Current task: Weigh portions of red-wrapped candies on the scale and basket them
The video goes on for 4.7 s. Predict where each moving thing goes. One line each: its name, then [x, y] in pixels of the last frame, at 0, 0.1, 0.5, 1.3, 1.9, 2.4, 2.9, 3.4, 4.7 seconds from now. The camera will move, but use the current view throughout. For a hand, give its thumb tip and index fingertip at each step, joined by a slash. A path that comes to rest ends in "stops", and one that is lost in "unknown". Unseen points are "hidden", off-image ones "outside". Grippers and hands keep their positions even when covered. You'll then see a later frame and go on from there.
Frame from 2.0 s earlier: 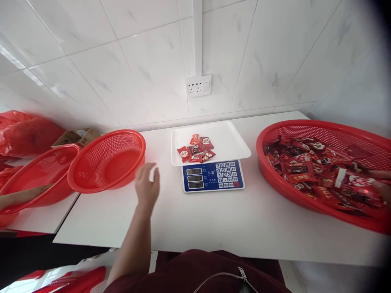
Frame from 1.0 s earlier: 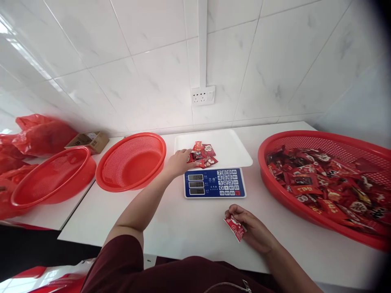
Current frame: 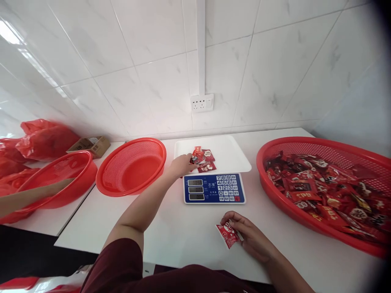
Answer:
red and white candy packet: [228, 234] [228, 234] [226, 235] [227, 236] [227, 236] [221, 229] [207, 162] stops
handful of red candy packets: [191, 161] [191, 160] [146, 151] [132, 183] stops
small bunch of red and orange candies: [205, 159] [205, 159] [205, 159] [208, 154] [191, 148] [167, 156] [141, 165] stops
left hand: [200, 166]/[192, 161] [197, 162]/[190, 161] [154, 150]/[147, 150] [213, 156]/[210, 152] [191, 142]/[190, 140] [157, 157]/[153, 151] [217, 216]/[219, 220] [220, 214]/[218, 219] [224, 219]/[223, 223]
right hand: [228, 221]/[226, 221] [227, 221]/[226, 221] [227, 221]/[225, 222] [228, 224]/[225, 223] [227, 223]/[225, 223] [226, 218]/[223, 215] [230, 176]/[232, 157] [344, 225]/[336, 198] [355, 174]/[354, 168]

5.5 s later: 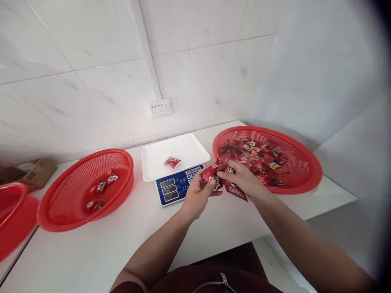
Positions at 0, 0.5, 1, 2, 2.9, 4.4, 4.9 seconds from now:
dark red candy packet: [209, 173] [160, 163] [153, 172] stops
red candy packet with gold lettering: hidden [211, 178] [198, 203] [170, 167] stops
small maroon candy packet: hidden hidden hidden hidden [194, 210] [162, 163] [162, 163]
maroon candy packet with white lettering: [236, 190] [225, 201] [221, 228] [222, 233] [208, 198] [169, 148] [169, 148]
left hand: [215, 180]/[211, 168] [164, 166]/[162, 161] [198, 203]/[200, 201] [170, 160]/[172, 154] [196, 209]/[190, 195] [200, 223]/[203, 216] [202, 224]/[206, 220]
right hand: [219, 170]/[219, 166] [207, 187]/[209, 184] [200, 214]/[197, 211] [200, 218]/[200, 215] [206, 197]/[202, 187] [217, 158]/[216, 154] [251, 163]/[253, 166]

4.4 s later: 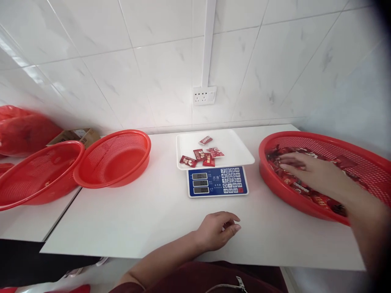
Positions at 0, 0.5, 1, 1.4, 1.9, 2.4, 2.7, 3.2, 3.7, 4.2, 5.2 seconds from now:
small red perforated basket: [113, 159] [113, 159] [113, 159] [113, 159] [113, 159] [120, 156] [135, 155] [140, 155] stops
red and black candy packet: hidden hidden [297, 149] [238, 141] [244, 204] [254, 204] [253, 203] [226, 158] stops
left hand: [238, 227]/[240, 221] [240, 229]/[243, 226] [240, 230]/[244, 228] [235, 224]/[240, 223] [232, 222]/[236, 221] [143, 170]/[134, 165] [162, 171]/[153, 164] [172, 172]/[167, 162] [181, 172]/[179, 164] [180, 175]/[179, 168] [208, 160]/[206, 152]
right hand: [273, 163]/[270, 158] [314, 179]/[317, 183] [288, 153]/[281, 144] [236, 147]/[236, 140] [250, 205]/[244, 201] [253, 202]/[246, 200] [250, 204]/[243, 200] [234, 165]/[233, 150] [232, 215]/[229, 216] stops

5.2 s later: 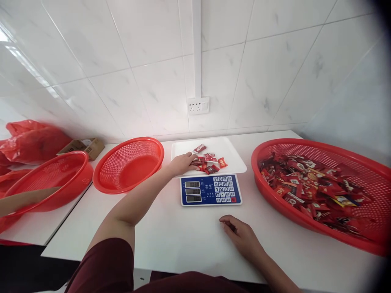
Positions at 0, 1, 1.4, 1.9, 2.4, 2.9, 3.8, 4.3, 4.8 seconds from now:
red candy packet with gold lettering: [196, 168] [196, 168] [196, 168] [196, 168] [194, 164] [199, 153] [128, 174] stops
small maroon candy packet: [194, 160] [152, 166] stops
small orange-red candy: [222, 163] [222, 163] [222, 163] [222, 163] [222, 163] [222, 163] [264, 160] hidden hidden
red and black candy packet: [211, 168] [213, 165] [206, 155] [151, 143] [141, 159] stops
left hand: [199, 168]/[198, 160] [224, 175]/[221, 155] [210, 157]/[211, 154] [160, 142]/[156, 142] [195, 165]/[197, 156] [203, 150]/[199, 148] [201, 213]/[205, 211] [221, 238]/[224, 239] [222, 236]/[224, 238]
right hand: [222, 223]/[219, 224] [223, 224]/[220, 225] [223, 224]/[220, 225] [223, 225]/[220, 226] [224, 224]/[221, 225] [224, 218]/[220, 219] [269, 164]/[256, 157] [312, 181]/[326, 167] [313, 181]/[303, 171]

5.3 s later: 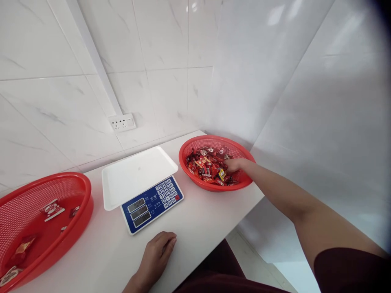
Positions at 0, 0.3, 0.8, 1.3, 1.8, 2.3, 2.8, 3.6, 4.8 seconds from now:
red candy with white label: hidden hidden [223, 165] [193, 171] [135, 176] [131, 181] stops
small red and cream candy: hidden hidden hidden hidden [159, 174] [142, 177] stops
red patterned candy packet: hidden hidden hidden hidden hidden hidden [220, 164] [152, 171] [152, 171]
left hand: [174, 240]/[177, 239] [174, 239]/[177, 238] [173, 239]/[177, 239] [176, 209]/[176, 197] [132, 182]/[130, 178] [155, 224]/[157, 218] [181, 243]/[186, 240] stops
right hand: [220, 166]/[219, 165] [221, 170]/[220, 169] [224, 171]/[219, 167] [195, 178]/[188, 171] [152, 174]/[149, 169] [197, 170]/[193, 160] [218, 171]/[214, 164] [154, 176]/[151, 160] [198, 157]/[198, 153]

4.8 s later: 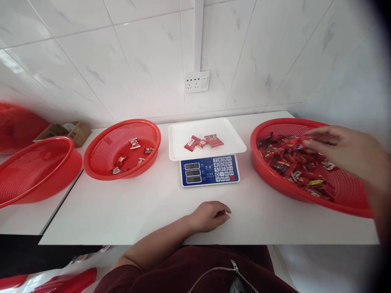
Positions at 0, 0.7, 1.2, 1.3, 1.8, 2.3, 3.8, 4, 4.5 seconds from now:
red square candy packet: [304, 143] [205, 147] [205, 147] [205, 147] [204, 142] [314, 152] hidden hidden hidden
orange-red wrapped candy: hidden hidden hidden hidden hidden hidden [309, 157] [240, 176] [186, 164]
left hand: [228, 218]/[232, 214] [226, 218]/[231, 215] [223, 208]/[228, 206] [214, 185]/[218, 182] [207, 148]/[210, 142] [322, 156]/[323, 147] [317, 157]/[322, 153] [244, 177]/[246, 175] [191, 168]/[193, 153]
right hand: [293, 142]/[294, 136] [237, 146]/[231, 141] [291, 175]/[291, 165] [292, 176]/[293, 166] [345, 177]/[339, 170] [383, 191]/[389, 181] [328, 164]/[309, 155] unknown

